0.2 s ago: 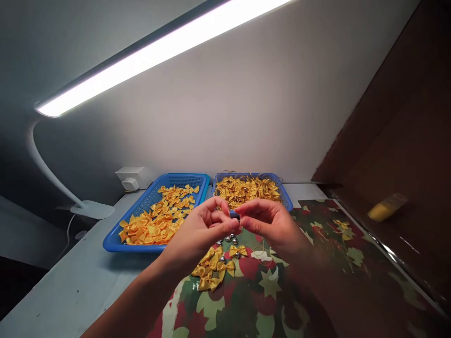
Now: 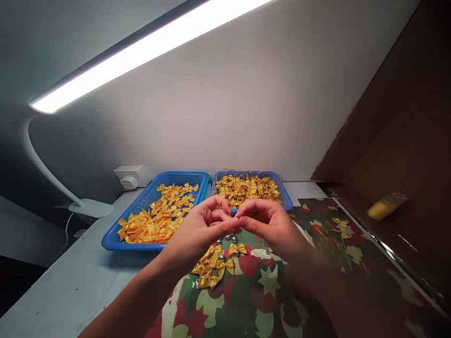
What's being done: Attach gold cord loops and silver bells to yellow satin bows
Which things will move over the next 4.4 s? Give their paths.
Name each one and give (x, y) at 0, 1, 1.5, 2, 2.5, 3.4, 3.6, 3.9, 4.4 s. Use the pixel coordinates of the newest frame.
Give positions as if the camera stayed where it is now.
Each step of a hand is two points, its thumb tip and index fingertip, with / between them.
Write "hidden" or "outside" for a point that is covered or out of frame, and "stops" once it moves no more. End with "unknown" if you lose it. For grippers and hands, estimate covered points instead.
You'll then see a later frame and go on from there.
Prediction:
thin gold cord: (236, 219) (242, 208) (248, 216) (240, 218) (230, 207) (241, 219) stops
left hand: (246, 219)/(229, 216) (237, 208)/(235, 215) (247, 221)/(243, 231) (245, 223)/(235, 231) (218, 203)/(214, 216) (239, 218)/(236, 233) (242, 216)/(239, 230) (237, 215)/(231, 230) (239, 219)/(231, 237)
right hand: (234, 223)/(236, 221) (243, 213)/(248, 202) (240, 217)/(243, 208) (246, 213)/(251, 212) (243, 211)/(247, 211) (241, 218)/(248, 218) (242, 215)/(249, 216) (244, 214)/(251, 213) (244, 218)/(250, 217)

